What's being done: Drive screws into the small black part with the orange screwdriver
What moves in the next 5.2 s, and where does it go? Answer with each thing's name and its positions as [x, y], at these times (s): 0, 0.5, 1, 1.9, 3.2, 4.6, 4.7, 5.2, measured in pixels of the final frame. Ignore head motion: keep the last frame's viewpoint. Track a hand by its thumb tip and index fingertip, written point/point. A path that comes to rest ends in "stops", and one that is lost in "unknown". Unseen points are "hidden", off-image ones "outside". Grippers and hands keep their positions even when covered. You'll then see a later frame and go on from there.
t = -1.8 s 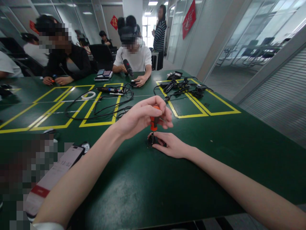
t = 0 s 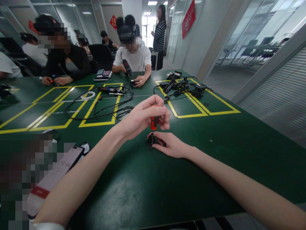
left hand: [171, 111]/[160, 111] [166, 107]/[167, 116] [167, 100]/[171, 118] [166, 109]/[162, 112] [165, 111]/[164, 115] [169, 115]/[163, 114] [166, 107]/[171, 114] [163, 112]/[162, 111]

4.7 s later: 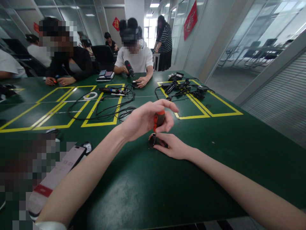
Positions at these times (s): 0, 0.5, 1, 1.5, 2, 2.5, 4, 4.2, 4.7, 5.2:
left hand: [169, 108]/[174, 115] [166, 113]/[165, 112] [166, 116]/[161, 114] [165, 113]/[165, 116] [166, 108]/[168, 119] [163, 102]/[172, 116] [172, 113]/[161, 112] [170, 105]/[175, 110] [173, 112]/[161, 111] [170, 113]/[168, 116]

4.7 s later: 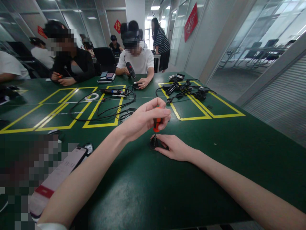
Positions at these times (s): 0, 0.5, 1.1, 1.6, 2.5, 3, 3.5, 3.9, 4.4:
left hand: [174, 113]/[162, 112] [171, 114]/[169, 117] [168, 109]/[166, 117] [166, 105]/[177, 114] [158, 122]/[162, 117] [156, 121]/[164, 119] [157, 126]/[165, 123] [163, 122]/[169, 117] [161, 120]/[167, 119]

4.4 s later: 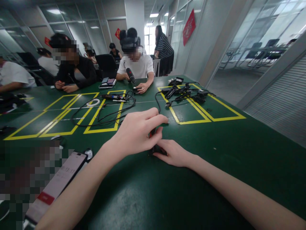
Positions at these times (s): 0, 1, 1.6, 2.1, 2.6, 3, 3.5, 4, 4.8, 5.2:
left hand: [158, 127]/[164, 125] [157, 127]/[166, 125] [156, 127]/[165, 125] [156, 127]/[167, 123] [158, 128]/[169, 122] [157, 130]/[169, 124] [155, 130]/[171, 122] [157, 130]/[173, 118] [160, 130]/[166, 122] [156, 130]/[162, 124]

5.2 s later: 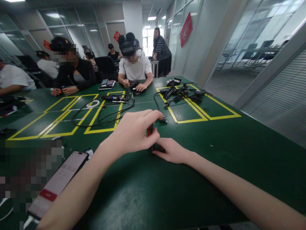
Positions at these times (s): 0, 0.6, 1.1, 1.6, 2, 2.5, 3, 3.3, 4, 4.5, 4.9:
left hand: [154, 128]/[160, 123] [157, 125]/[160, 116] [156, 124]/[165, 119] [154, 123]/[171, 114] [153, 124]/[171, 114] [155, 125]/[170, 117] [155, 127]/[168, 121] stops

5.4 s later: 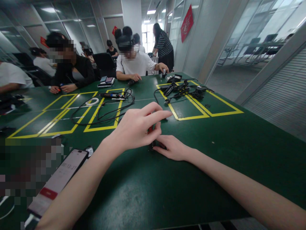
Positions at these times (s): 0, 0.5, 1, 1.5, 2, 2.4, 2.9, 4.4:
right hand: [153, 148]/[150, 144] [153, 147]/[150, 144] [153, 148]/[150, 144] [153, 148]/[150, 144] [153, 147]/[151, 145] [153, 148]/[152, 145] [153, 148]/[152, 146] [146, 137]/[153, 139]

